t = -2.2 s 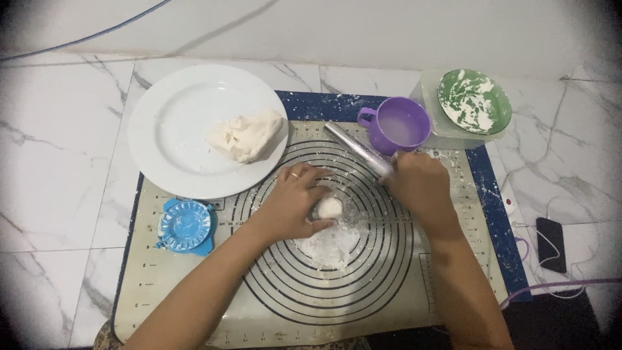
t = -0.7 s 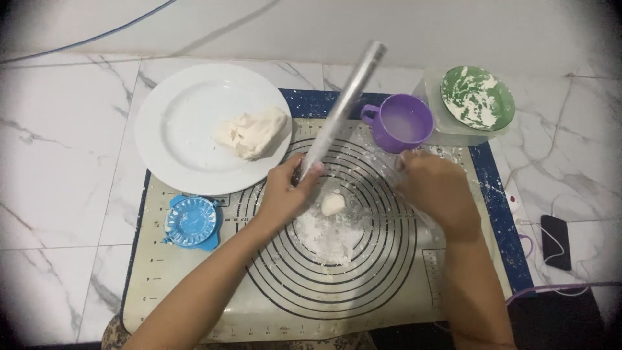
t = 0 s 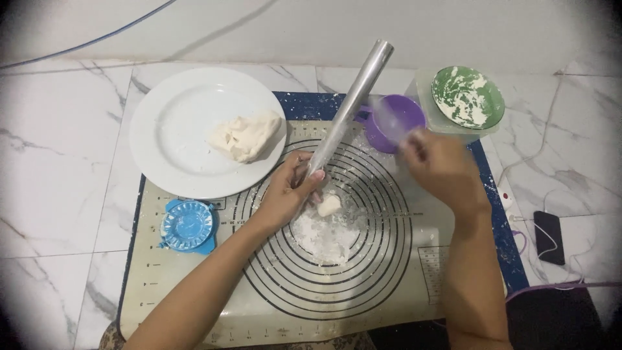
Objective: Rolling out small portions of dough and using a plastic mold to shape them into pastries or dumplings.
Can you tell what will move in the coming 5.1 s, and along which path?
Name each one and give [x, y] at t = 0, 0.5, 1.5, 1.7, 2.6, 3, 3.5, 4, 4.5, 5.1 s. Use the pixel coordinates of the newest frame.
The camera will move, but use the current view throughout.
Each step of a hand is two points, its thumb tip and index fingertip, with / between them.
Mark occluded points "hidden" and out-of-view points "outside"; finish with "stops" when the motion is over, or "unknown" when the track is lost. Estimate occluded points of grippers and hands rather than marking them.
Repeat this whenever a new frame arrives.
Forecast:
metal rolling pin: [347, 115] [349, 119] [339, 117] [339, 116] [338, 121] [344, 123] [346, 128] [352, 124] [351, 125] [346, 123]
translucent plastic scraper: [389, 122] [407, 124] [416, 115] [413, 119] [355, 128] [366, 120] [368, 118] [373, 120] [357, 141] [321, 170]
left hand: [322, 171]/[321, 161] [328, 174]/[309, 158] [323, 170]/[306, 157] [321, 169]/[307, 157] [308, 164]/[322, 168] [315, 175]/[323, 171] [318, 180]/[325, 169] [322, 187]/[327, 165] [320, 185]/[325, 166] [312, 185]/[321, 160]
right hand: [407, 147]/[411, 150] [434, 138]/[440, 133] [447, 135]/[449, 134] [446, 144]/[447, 144] [363, 136]/[369, 149] [371, 132]/[381, 153] [378, 130]/[380, 151] [381, 133]/[382, 151] [357, 149]/[362, 162] [330, 168]/[345, 185]

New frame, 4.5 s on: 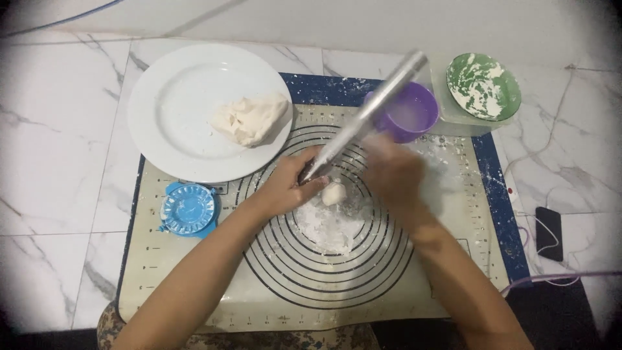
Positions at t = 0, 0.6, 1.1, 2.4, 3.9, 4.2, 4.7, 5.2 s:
metal rolling pin: [363, 117] [358, 114] [364, 115] [360, 100] [355, 125] [357, 120] [350, 123] [354, 127]
translucent plastic scraper: [367, 133] [330, 161] [341, 154] [334, 162] [408, 99] [386, 107] [375, 106] [370, 111]
left hand: [328, 177]/[334, 158] [319, 177]/[329, 151] [321, 179]/[333, 153] [323, 170]/[322, 147] [298, 157]/[307, 135] [298, 161]/[304, 142] [296, 166]/[298, 147] [320, 167]/[305, 151]
right hand: [368, 141]/[372, 155] [339, 159]/[353, 178] [349, 153]/[353, 166] [343, 156]/[358, 171] [412, 112]/[409, 130] [399, 119]/[395, 144] [386, 122]/[389, 143] [381, 126]/[382, 145]

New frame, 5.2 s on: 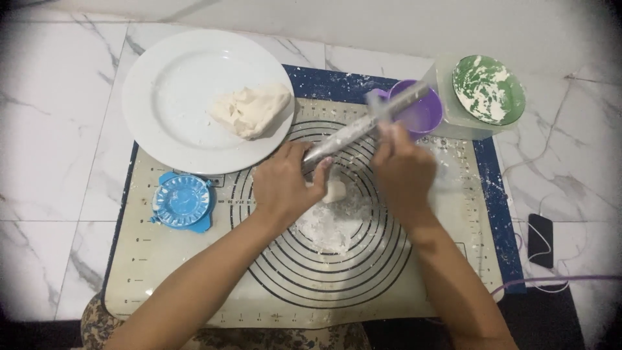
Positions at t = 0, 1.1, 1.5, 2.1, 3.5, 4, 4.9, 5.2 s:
metal rolling pin: [362, 125] [365, 121] [366, 121] [358, 126] [359, 174] [352, 187] [349, 183] [348, 178]
translucent plastic scraper: [379, 110] [353, 132] [356, 132] [338, 144] hidden hidden hidden hidden
left hand: [324, 165]/[309, 148] [321, 162]/[310, 144] [321, 159]/[310, 142] [314, 161]/[307, 146] [337, 188]/[319, 119] [344, 166]/[312, 122] [345, 169]/[321, 120] [344, 162]/[320, 112]
right hand: [389, 127]/[388, 146] [361, 143]/[367, 163] [362, 144]/[359, 159] [349, 151]/[347, 167] [355, 185]/[365, 165] [349, 194]/[350, 153] [352, 184]/[357, 149] [348, 169]/[354, 138]

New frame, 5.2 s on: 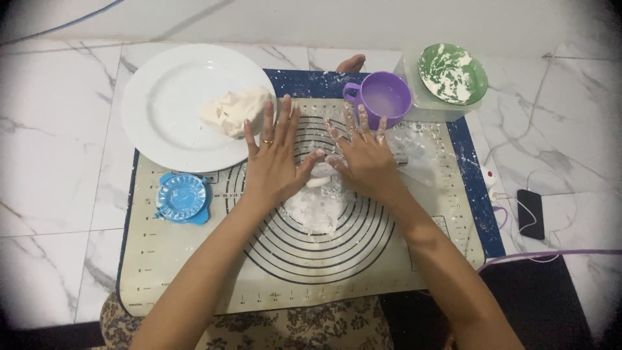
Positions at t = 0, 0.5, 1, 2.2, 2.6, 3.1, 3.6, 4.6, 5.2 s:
left hand: [321, 152]/[296, 109] [320, 151]/[292, 109] [319, 160]/[290, 119] [324, 171]/[289, 124] [324, 152]/[289, 107] [324, 149]/[292, 102] [327, 154]/[293, 107] [321, 170]/[285, 130] [329, 152]/[319, 114]
right hand: [326, 159]/[332, 130] [325, 151]/[330, 121] [333, 162]/[333, 138] [334, 175]/[337, 153] [322, 152]/[327, 120] [328, 142]/[327, 122] [333, 149]/[330, 127] [334, 169]/[340, 158] [331, 157]/[328, 139]

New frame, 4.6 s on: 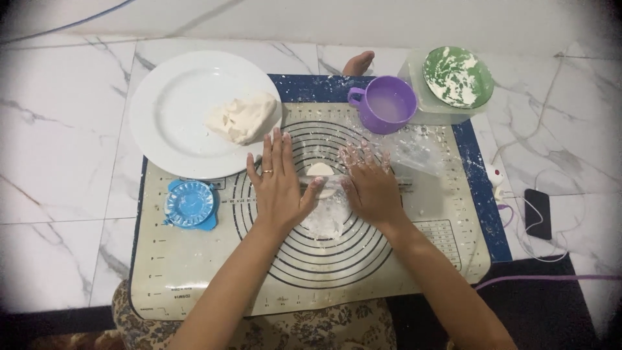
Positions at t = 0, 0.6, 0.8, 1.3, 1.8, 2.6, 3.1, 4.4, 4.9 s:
metal rolling pin: [331, 182] [328, 173] [330, 175] [328, 171] [328, 169] [328, 168] [328, 168] [332, 178] [333, 179]
left hand: [323, 178]/[288, 136] [331, 160]/[322, 121] [328, 167]/[313, 126] [329, 174]/[313, 126] [330, 170]/[314, 125] [287, 156]/[299, 105] [293, 145]/[295, 108] [340, 184]/[305, 139] [336, 181]/[306, 140]
right hand: [336, 179]/[342, 166] [333, 165]/[331, 145] [337, 167]/[333, 146] [329, 158]/[328, 135] [328, 156]/[327, 134] [325, 154]/[328, 131] [323, 152]/[329, 131] [340, 172]/[337, 155] [341, 182]/[341, 154]

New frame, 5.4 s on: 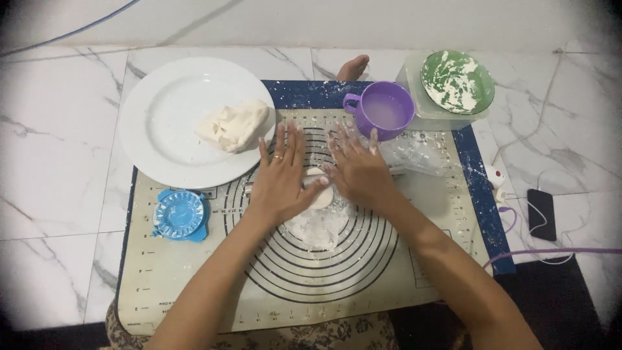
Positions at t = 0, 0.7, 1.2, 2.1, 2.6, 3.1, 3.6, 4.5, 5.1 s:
metal rolling pin: [325, 179] [341, 178] [357, 160] [357, 167] stops
small dough piece: [319, 192] [319, 192] [312, 185] [317, 189] [318, 188] [316, 186] [316, 186] [315, 188] [308, 167]
clear plastic sheet: [413, 154] [413, 154] [413, 154] [383, 152] [348, 177] [341, 181] [334, 180] [337, 194] [365, 162]
left hand: [328, 175]/[300, 131] [274, 139]/[269, 121] [329, 197]/[317, 158] [335, 197]/[326, 171] [329, 191]/[326, 178] [306, 165]/[315, 153] [299, 157]/[302, 129] [316, 186]/[315, 169] [312, 167]/[313, 157]
right hand: [325, 166]/[329, 140] [350, 186]/[360, 174] [384, 160]/[392, 158] [395, 169]/[393, 171] [371, 194]/[372, 191] [362, 191]/[362, 187] [358, 188]/[356, 189] [353, 198]/[350, 201] [391, 163]/[394, 167]

